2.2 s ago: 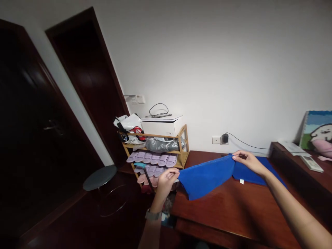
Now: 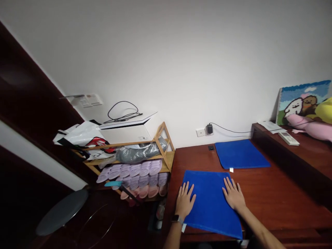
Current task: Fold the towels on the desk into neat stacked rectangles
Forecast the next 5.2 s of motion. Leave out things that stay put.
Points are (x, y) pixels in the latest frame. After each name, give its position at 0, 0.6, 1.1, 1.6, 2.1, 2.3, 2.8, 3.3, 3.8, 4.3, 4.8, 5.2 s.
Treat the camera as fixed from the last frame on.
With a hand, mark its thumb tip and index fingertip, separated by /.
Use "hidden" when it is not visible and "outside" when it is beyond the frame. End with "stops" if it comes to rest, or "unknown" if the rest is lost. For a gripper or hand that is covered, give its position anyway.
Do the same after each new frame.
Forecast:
blue towel with white tag: (210, 201) (214, 204) (212, 203) (212, 202) (214, 202) (210, 202) (204, 197) (208, 205) stops
left hand: (193, 195)/(194, 184) (201, 191)/(200, 180) (195, 184)/(192, 175) (194, 181)/(192, 173) (197, 184)/(194, 176) (189, 184)/(186, 177) (216, 193)/(214, 181) (204, 202)/(204, 197) (227, 201)/(224, 192) (234, 204)/(231, 194) (192, 214)/(192, 200) (192, 217)/(191, 203)
right hand: (223, 188)/(224, 179) (222, 180)/(224, 172) (222, 180)/(225, 172) (223, 179)/(224, 171) (223, 180)/(224, 172) (223, 179)/(224, 172) (224, 190)/(225, 180) (216, 196)/(214, 191) outside/(207, 245) outside (233, 210)/(233, 197) (231, 209)/(228, 196)

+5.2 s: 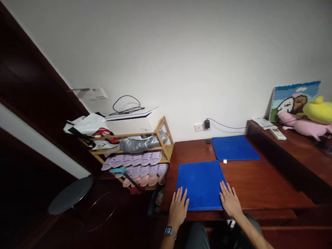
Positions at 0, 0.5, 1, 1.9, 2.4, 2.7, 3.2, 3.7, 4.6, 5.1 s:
blue towel with white tag: (201, 185) (201, 185) (201, 185) (205, 190) (245, 228) (249, 193) (235, 124) (232, 143) (234, 167) (233, 175)
stack of blue towels: (234, 148) (234, 148) (234, 148) (234, 148) (234, 148) (234, 148) (234, 148) (235, 159) (237, 186) (236, 195)
left hand: (187, 198)/(187, 188) (212, 193)/(212, 183) (184, 202)/(183, 189) (176, 205)/(180, 201) (189, 190)/(190, 192) (208, 166)/(207, 166) (213, 126)/(213, 126) (216, 157)/(219, 157) (214, 185)/(218, 184) (214, 187)/(210, 184)
right hand: (221, 192)/(220, 182) (220, 192)/(220, 182) (223, 196)/(223, 184) (244, 207)/(238, 202) (300, 201)/(289, 189) (282, 163)/(276, 161) (261, 120)/(259, 120) (255, 155)/(252, 154) (264, 189)/(260, 187) (264, 192)/(265, 193)

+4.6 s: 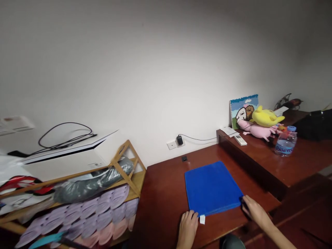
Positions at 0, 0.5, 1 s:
blue towel with white tag: (212, 187) (212, 197) (219, 209)
stack of blue towels: (218, 209) (220, 222) (228, 241)
left hand: (194, 218)/(199, 215) (195, 221)/(191, 217) (205, 237)/(203, 238)
right hand: (243, 204)/(240, 202) (243, 208)/(245, 208) (257, 215)/(256, 210)

